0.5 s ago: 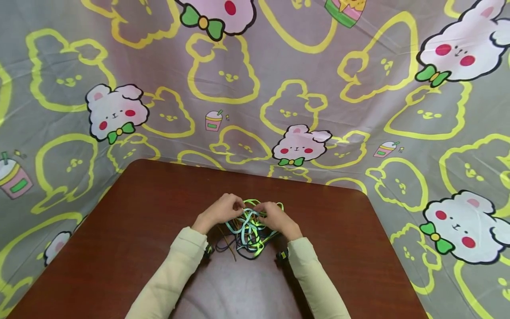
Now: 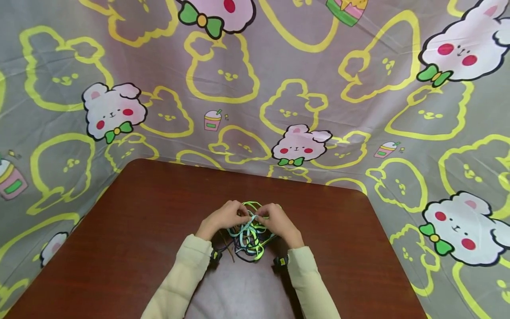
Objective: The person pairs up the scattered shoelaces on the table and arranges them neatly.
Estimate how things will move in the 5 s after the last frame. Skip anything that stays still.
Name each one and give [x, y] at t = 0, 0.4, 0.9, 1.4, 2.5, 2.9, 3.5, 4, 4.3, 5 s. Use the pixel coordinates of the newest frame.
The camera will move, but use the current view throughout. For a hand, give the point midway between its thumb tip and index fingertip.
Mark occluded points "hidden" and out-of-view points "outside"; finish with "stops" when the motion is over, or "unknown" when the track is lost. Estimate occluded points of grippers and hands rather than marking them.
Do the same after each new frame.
light blue shoelace: [251, 219] [252, 210] [254, 199] [259, 197] [265, 194] [266, 192] [267, 190] [267, 189] [265, 190] [260, 193]
left hand: [251, 220] [249, 214] [239, 199] [235, 195] [216, 188] [210, 185] [201, 181] [193, 180] [188, 180] [178, 182]
right hand: [254, 218] [255, 210] [270, 203] [287, 199] [318, 196] [324, 195] [336, 197] [341, 198] [345, 198] [350, 202]

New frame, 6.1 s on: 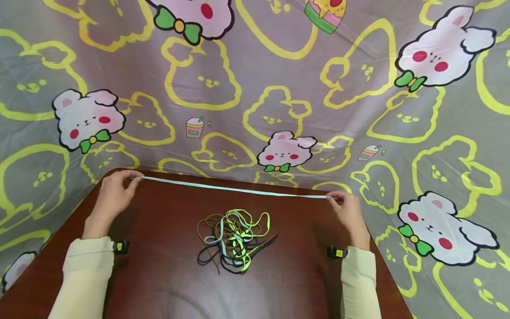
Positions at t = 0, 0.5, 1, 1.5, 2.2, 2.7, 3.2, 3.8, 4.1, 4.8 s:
light blue shoelace: [222, 239] [222, 239] [222, 239] [222, 239] [222, 239] [222, 239] [222, 239] [223, 237] [225, 235] [243, 218]
left hand: [140, 178] [139, 177] [148, 182] [152, 184] [154, 186] [161, 182] [200, 196] [220, 233] [223, 230] [243, 221]
right hand: [327, 197] [321, 199] [315, 201] [310, 203] [309, 201] [304, 193] [264, 208] [253, 235] [250, 229] [244, 218]

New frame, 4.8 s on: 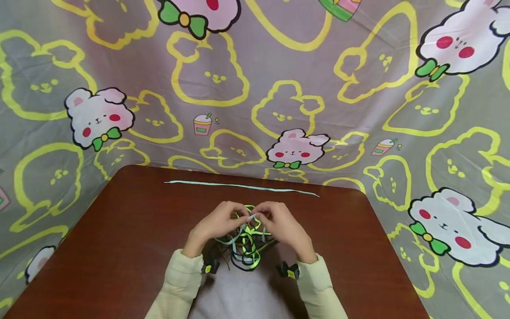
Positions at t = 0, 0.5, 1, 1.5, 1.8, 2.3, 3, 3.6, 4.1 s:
light blue shoelace: [251, 217] [256, 210] [254, 206] [258, 201] [259, 199] [258, 199] [260, 196] stops
left hand: [251, 219] [248, 213] [237, 209] [229, 205] [224, 204] [210, 196] [193, 188] [182, 187] [172, 186]
right hand: [252, 217] [264, 212] [273, 209] [292, 201] [306, 198] [319, 197] [333, 203] [341, 203] [344, 204]

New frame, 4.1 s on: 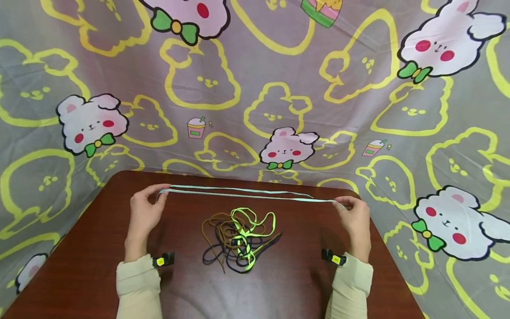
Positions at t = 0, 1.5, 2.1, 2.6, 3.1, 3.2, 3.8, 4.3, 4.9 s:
light blue shoelace: [250, 196] [242, 190] [239, 192] [235, 198] [236, 194] stops
left hand: [166, 189] [144, 178] [151, 181] [154, 192] [157, 188] [157, 188] [157, 187] [164, 180] [203, 199]
right hand: [335, 202] [339, 195] [325, 196] [317, 205] [316, 203] [316, 203] [315, 201] [311, 191] [264, 199]

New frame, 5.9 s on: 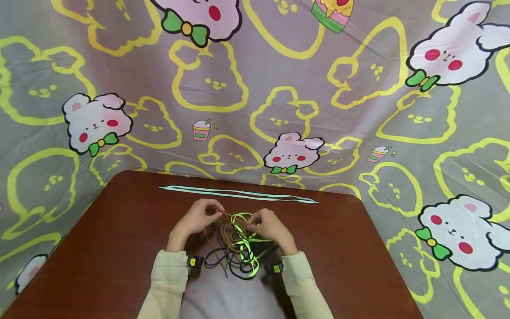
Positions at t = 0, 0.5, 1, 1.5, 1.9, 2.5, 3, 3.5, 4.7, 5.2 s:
brown shoelace: [233, 218] [242, 208] [250, 209] [255, 204] [258, 200] [260, 199] [258, 198] [253, 197] [245, 197] [244, 191]
left hand: [222, 214] [225, 204] [226, 207] [218, 203] [210, 200] [199, 196] [184, 190] [166, 185] [136, 180] [126, 174]
right hand: [248, 228] [258, 218] [275, 210] [291, 208] [306, 204] [323, 203] [333, 204] [341, 205] [352, 207] [357, 206]

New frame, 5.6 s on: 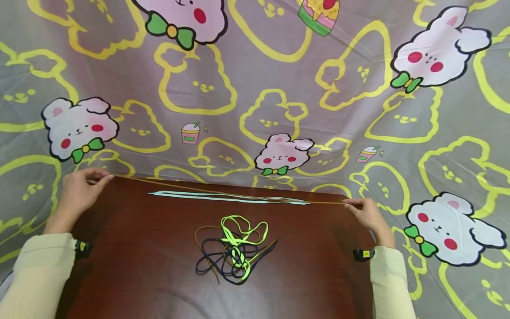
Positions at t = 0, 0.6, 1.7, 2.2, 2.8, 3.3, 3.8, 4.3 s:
brown shoelace: [231, 193] [229, 200] [230, 210] stops
brown shoelace: [198, 231] [198, 231] [198, 231] [198, 231] [198, 231] [213, 228] [223, 222] [227, 216]
left hand: [108, 177] [112, 189] [120, 204] [138, 191] [200, 221] [203, 227] [217, 219] [216, 209]
right hand: [345, 205] [338, 202] [333, 212] [318, 198] [252, 211] [228, 227] [223, 229] [236, 229]

